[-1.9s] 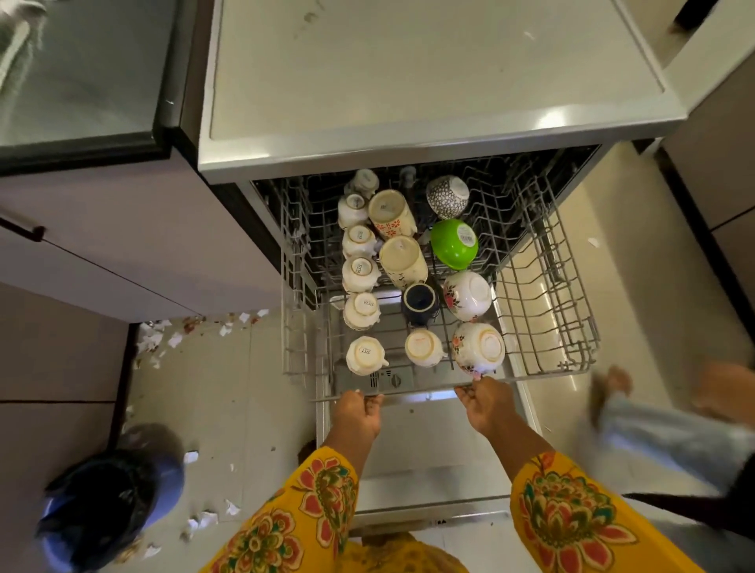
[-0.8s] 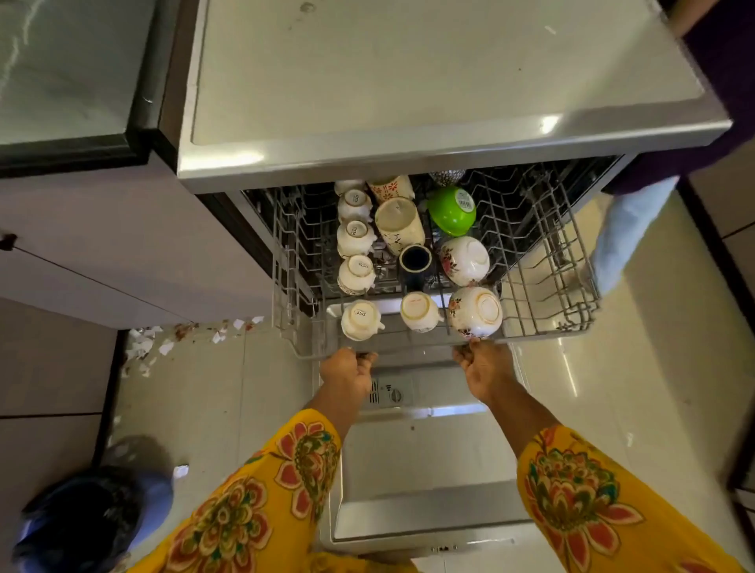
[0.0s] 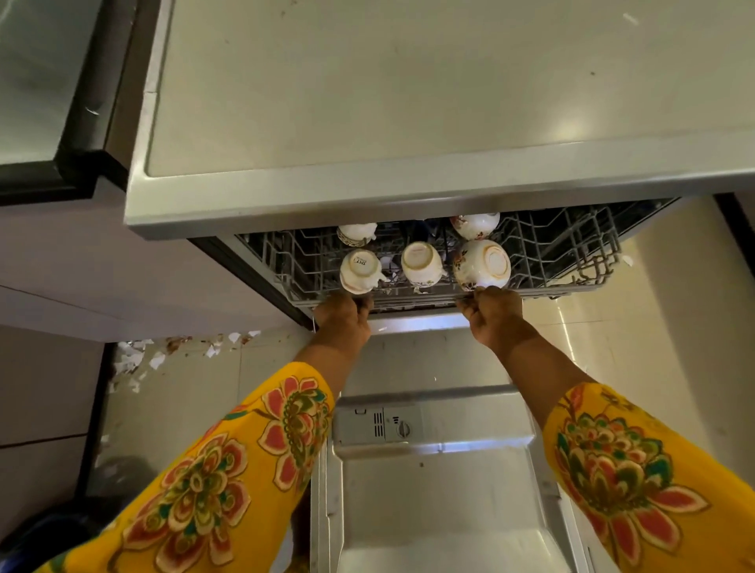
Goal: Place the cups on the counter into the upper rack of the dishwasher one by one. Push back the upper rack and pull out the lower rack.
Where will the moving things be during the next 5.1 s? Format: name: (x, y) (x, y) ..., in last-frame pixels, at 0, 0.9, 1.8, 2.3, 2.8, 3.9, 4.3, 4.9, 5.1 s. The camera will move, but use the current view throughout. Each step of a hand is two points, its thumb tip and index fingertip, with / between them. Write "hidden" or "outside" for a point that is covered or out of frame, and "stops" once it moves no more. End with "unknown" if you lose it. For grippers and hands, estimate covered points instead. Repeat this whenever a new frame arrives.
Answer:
wire dishwasher rack with cups: (439, 254) (436, 230) (427, 198) stops
wire dishwasher rack with plate tines: hidden (417, 285) (417, 285) (414, 281) (419, 294) (429, 363) (432, 377) stops
left hand: (354, 285)/(349, 283) (353, 244)/(348, 243) (392, 310)/(394, 304) (410, 299)/(405, 273) (413, 346)/(408, 313) (421, 455)/(420, 429) (421, 479)/(423, 470) (419, 485)/(425, 466) (421, 492)/(425, 470)
right hand: (473, 294)/(477, 282) (465, 246)/(469, 243) (424, 311)/(436, 298) (418, 306)/(421, 276) (425, 344)/(427, 313) (442, 439)/(435, 432) (449, 467)/(439, 459) (449, 469)/(441, 459) (452, 477)/(442, 470)

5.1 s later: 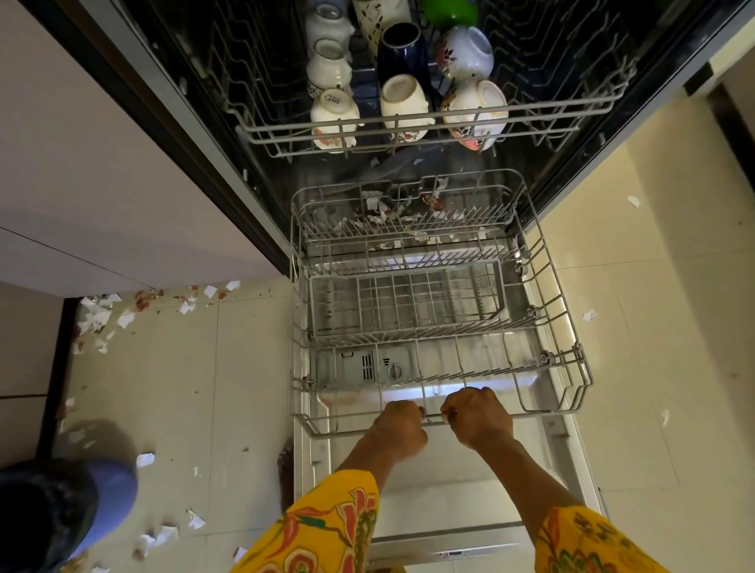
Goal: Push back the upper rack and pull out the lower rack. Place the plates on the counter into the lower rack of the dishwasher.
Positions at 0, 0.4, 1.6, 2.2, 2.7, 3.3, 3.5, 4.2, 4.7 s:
wire dishwasher rack with plate tines: (427, 307) (429, 322) outside stops
left hand: (414, 422)/(419, 402) (415, 439)/(420, 419) (18, 198)/outside unknown
right hand: (450, 406)/(438, 401) (452, 424)/(444, 422) (122, 238)/(177, 229) unknown

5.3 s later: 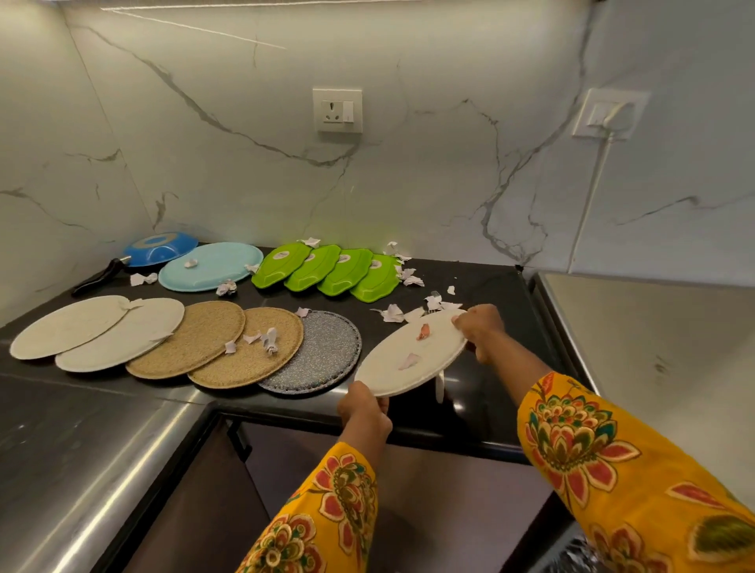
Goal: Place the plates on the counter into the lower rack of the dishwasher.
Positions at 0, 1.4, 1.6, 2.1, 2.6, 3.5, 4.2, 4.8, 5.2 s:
off-white round plate: (413, 352) (696, 539) outside outside outside outside outside outside outside
left hand: (366, 385)/(369, 380) (593, 500)/(609, 479) (651, 534)/(678, 526) outside outside outside outside outside outside
right hand: (455, 323)/(459, 318) outside outside outside outside outside outside outside outside

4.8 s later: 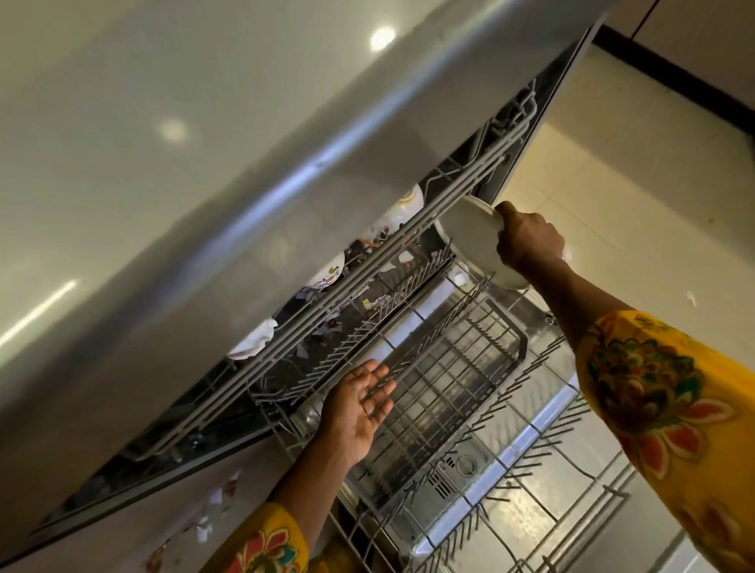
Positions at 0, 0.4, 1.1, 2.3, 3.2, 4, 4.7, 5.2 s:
off-white round plate: (481, 240) (476, 241) (499, 239) stops
left hand: (367, 376)/(380, 363) (378, 352)/(390, 335) (344, 356)/(368, 335) unknown
right hand: (504, 234)/(498, 203) (506, 271)/(508, 208) (481, 380)/(462, 356) unknown

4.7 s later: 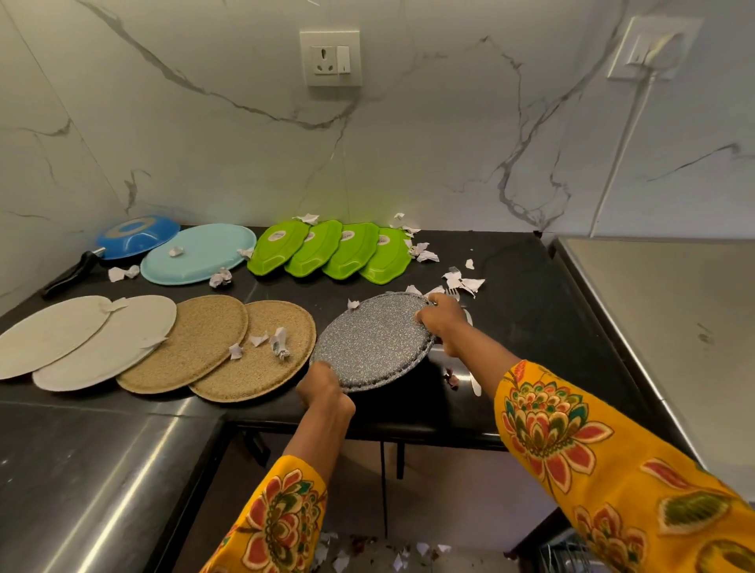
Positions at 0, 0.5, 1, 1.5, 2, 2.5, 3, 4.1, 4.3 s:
grey speckled plate: (374, 340) (420, 346) (523, 374) (700, 440) outside outside outside outside outside
left hand: (330, 371)/(328, 367) (380, 363)/(373, 366) (449, 377)/(452, 373) (591, 421)/(590, 407) outside outside outside outside outside
right hand: (420, 317)/(422, 300) (464, 316)/(479, 316) (580, 360)/(596, 360) outside outside outside outside outside outside

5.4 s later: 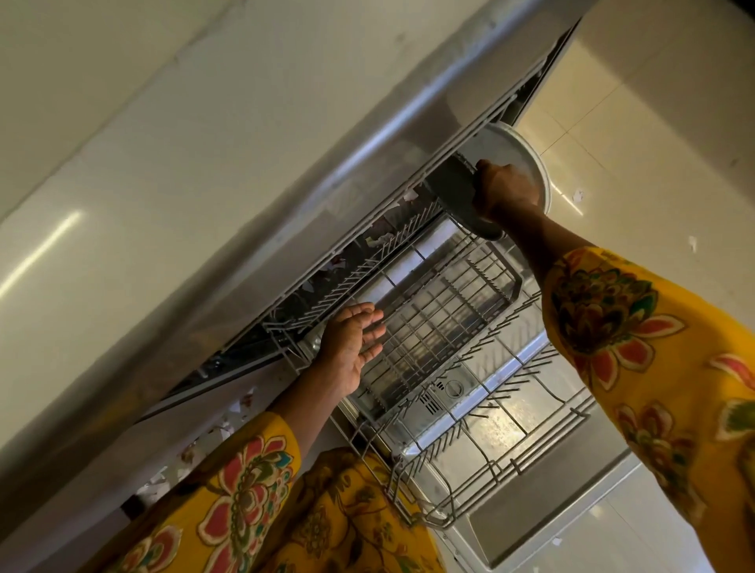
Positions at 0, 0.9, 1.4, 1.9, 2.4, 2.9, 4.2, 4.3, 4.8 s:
left hand: (370, 318)/(378, 305) (370, 326)/(378, 312) (365, 329)/(375, 315) (369, 342)/(379, 329) (374, 355)/(385, 340) (326, 400)/(345, 376) unknown
right hand: (477, 190)/(480, 174) (486, 196)/(488, 180) (485, 193)/(495, 163) (491, 231)/(503, 200) (515, 269)/(506, 251) (392, 378)/(421, 348) unknown

